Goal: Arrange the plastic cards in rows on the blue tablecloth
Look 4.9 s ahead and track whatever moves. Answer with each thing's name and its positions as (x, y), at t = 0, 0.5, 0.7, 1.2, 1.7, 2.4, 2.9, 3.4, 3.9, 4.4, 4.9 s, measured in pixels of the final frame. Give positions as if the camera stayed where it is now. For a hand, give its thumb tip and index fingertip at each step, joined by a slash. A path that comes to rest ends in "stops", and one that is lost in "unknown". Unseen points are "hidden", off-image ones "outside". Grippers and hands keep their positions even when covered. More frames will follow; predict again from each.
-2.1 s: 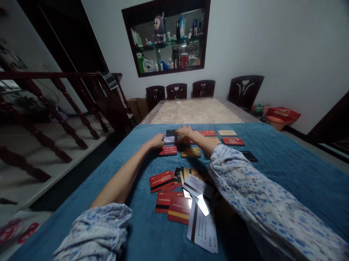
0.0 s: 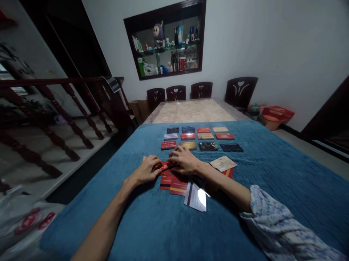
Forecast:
red card with gold lettering: (164, 167) (164, 167) (165, 166) (165, 160) (163, 161) (164, 157) (166, 156) (167, 153) (168, 148) (169, 144) (168, 144)
left hand: (162, 169)/(163, 168) (161, 174)/(164, 170) (161, 171)/(163, 172) (155, 165)/(161, 163) (155, 165)/(161, 157) (157, 162)/(161, 153) (160, 164)/(163, 150) (162, 160)/(166, 148) (163, 155)/(166, 145) (164, 150)/(167, 142) (163, 150)/(166, 146)
right hand: (172, 170)/(169, 163) (173, 171)/(168, 165) (172, 170)/(168, 165) (173, 159)/(170, 160) (174, 161)/(165, 156) (174, 162)/(166, 151) (175, 159)/(170, 148) (175, 159)/(172, 148) (174, 154)/(173, 146) (175, 149)/(175, 144) (175, 148)/(174, 145)

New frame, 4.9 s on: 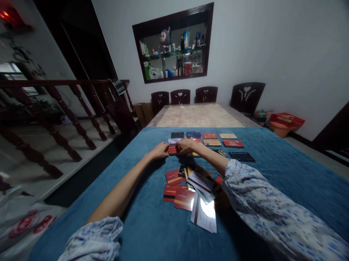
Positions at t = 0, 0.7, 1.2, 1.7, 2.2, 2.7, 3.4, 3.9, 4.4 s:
left hand: (167, 155)/(170, 151) (166, 155)/(170, 152) (166, 155)/(171, 148) (164, 157)/(166, 145) (164, 162)/(166, 151) (172, 167)/(178, 156) (201, 175)/(208, 167) (226, 179)/(224, 184) (232, 178)/(229, 180)
right hand: (179, 154)/(179, 150) (180, 155)/(179, 149) (180, 155)/(178, 149) (180, 154)/(178, 149) (181, 149)/(178, 144) (191, 156)/(190, 157) (220, 170)/(220, 170) (237, 178)/(229, 172) (240, 177)/(233, 171)

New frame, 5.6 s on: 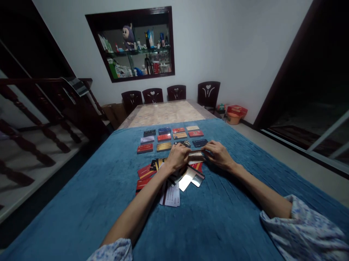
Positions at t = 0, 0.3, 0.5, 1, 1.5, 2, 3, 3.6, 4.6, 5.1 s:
beige patterned card: (196, 154) (196, 153) (195, 153) (195, 153) (194, 153) (193, 151) (194, 143) (195, 135) (194, 124) (193, 126)
left hand: (187, 154)/(191, 155) (185, 154)/(192, 151) (184, 155)/(192, 148) (184, 157)/(191, 150) (182, 157)/(190, 150) (184, 154)/(190, 149) (188, 148)/(189, 140) (190, 141)/(190, 135) (190, 130)/(189, 128) (188, 130)/(189, 130)
right hand: (203, 151)/(200, 151) (203, 151)/(199, 149) (203, 152)/(198, 147) (203, 155)/(197, 148) (203, 155)/(196, 148) (202, 155)/(195, 145) (200, 147)/(195, 136) (202, 139)/(198, 132) (199, 128)/(198, 126) (198, 130)/(196, 129)

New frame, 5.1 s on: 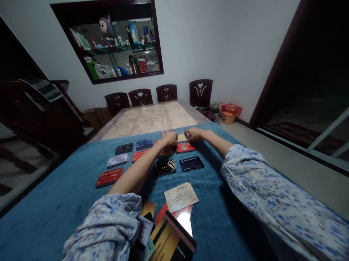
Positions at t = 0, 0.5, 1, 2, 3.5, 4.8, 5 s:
gold card with dark stripe: (165, 241) (165, 241) (165, 241) (165, 241) (165, 241) (175, 240) (175, 239)
left hand: (175, 142)/(177, 142) (175, 144)/(176, 143) (175, 143)/(176, 142) (167, 156)/(171, 154) outside/(166, 243) outside outside/(176, 257)
right hand: (189, 141)/(187, 139) (189, 140)/(185, 140) (188, 140)/(185, 138) (188, 148)/(185, 148) (173, 259)/(168, 233) outside/(172, 238) outside/(172, 239)

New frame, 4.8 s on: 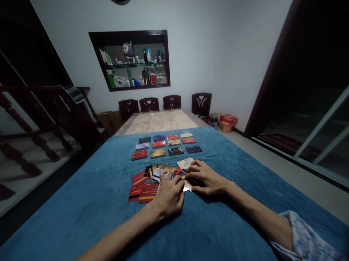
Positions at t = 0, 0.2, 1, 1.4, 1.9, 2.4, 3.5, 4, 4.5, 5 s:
gold card with dark stripe: (185, 183) (185, 183) (188, 180) (187, 175) (188, 169) (185, 172) (184, 175) (182, 169) (179, 167) (170, 159)
left hand: (183, 191)/(186, 188) (183, 192)/(187, 186) (181, 179)/(185, 181) (176, 177)/(184, 176) (177, 175)/(183, 174) (177, 172)/(180, 171) (173, 180)/(183, 170) (169, 173)/(177, 163) (170, 175)/(175, 160) (160, 167)/(164, 155)
right hand: (192, 189)/(184, 180) (192, 189)/(184, 180) (192, 179)/(188, 179) (193, 172)/(192, 174) (193, 168)/(191, 167) (190, 169)/(188, 168) (192, 174)/(185, 168) (191, 172)/(185, 162) (188, 171)/(183, 160) (178, 164)/(172, 154)

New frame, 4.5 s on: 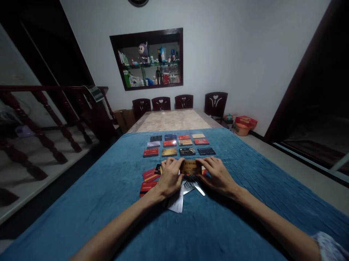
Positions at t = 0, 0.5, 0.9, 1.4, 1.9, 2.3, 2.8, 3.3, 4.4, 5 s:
gold card with dark stripe: (190, 167) (181, 158) (171, 150) (169, 150) stops
left hand: (180, 175)/(186, 160) (170, 165)/(175, 153) (164, 155)/(167, 148) (163, 155)/(166, 149) (163, 157)/(166, 155) (163, 158)/(166, 154) (163, 158)/(166, 154) (163, 158)/(166, 154) (164, 164)/(170, 160) (163, 177)/(171, 174)
right hand: (199, 172)/(194, 160) (189, 164)/(183, 153) (179, 154)/(176, 147) (177, 154)/(174, 150) (176, 155)/(174, 153) (175, 157)/(175, 154) (175, 157)/(175, 154) (175, 157)/(175, 154) (174, 156)/(174, 157) (176, 182)/(177, 174)

